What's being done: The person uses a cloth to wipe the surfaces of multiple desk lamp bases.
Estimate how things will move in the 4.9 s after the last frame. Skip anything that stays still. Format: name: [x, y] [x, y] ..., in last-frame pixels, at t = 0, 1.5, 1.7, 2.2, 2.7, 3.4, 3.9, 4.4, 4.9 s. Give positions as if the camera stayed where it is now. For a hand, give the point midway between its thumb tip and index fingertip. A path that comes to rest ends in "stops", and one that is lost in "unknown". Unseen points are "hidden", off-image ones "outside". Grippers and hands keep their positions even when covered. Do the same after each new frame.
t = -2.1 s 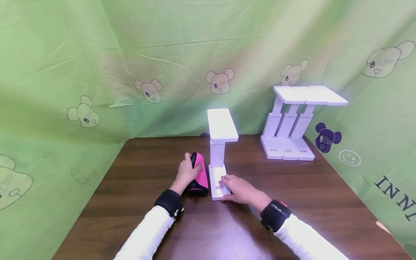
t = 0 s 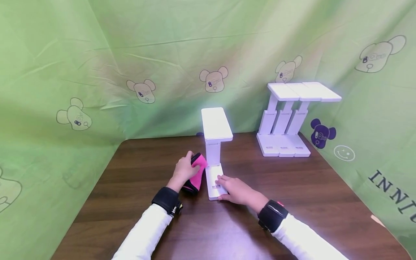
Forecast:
pink and black cloth: [196, 174] [207, 200] [199, 192] [195, 172] [200, 191] [200, 199] [189, 176] [188, 181] [190, 184]
white desk lamp: [213, 154] [213, 153] [212, 153] [212, 153] [213, 152] [212, 153] [211, 153] [220, 137] [242, 125]
left hand: [195, 163] [212, 190] [204, 182] [191, 163] [205, 179] [206, 187] [186, 167] [187, 171] [189, 173]
right hand: [217, 194] [216, 192] [217, 192] [217, 193] [217, 193] [217, 192] [208, 199] [219, 172] [241, 156]

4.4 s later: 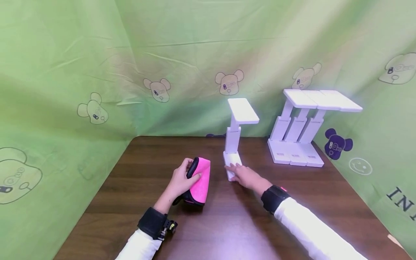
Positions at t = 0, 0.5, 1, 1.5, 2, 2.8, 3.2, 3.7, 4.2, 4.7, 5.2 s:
pink and black cloth: [198, 182] [201, 185] [202, 186] [203, 186] [203, 186] [205, 185] [218, 164] [222, 161] [223, 156] [226, 151] [225, 153]
white desk lamp: [233, 140] [255, 129] [263, 127] stops
left hand: [197, 172] [200, 175] [202, 176] [202, 177] [202, 176] [202, 172] [209, 154] [208, 157] [212, 161] [216, 153] [219, 155]
right hand: [229, 176] [251, 161] [259, 157] [262, 157] [263, 158] [259, 159] [231, 158] [238, 161] [239, 158] [240, 150] [236, 152]

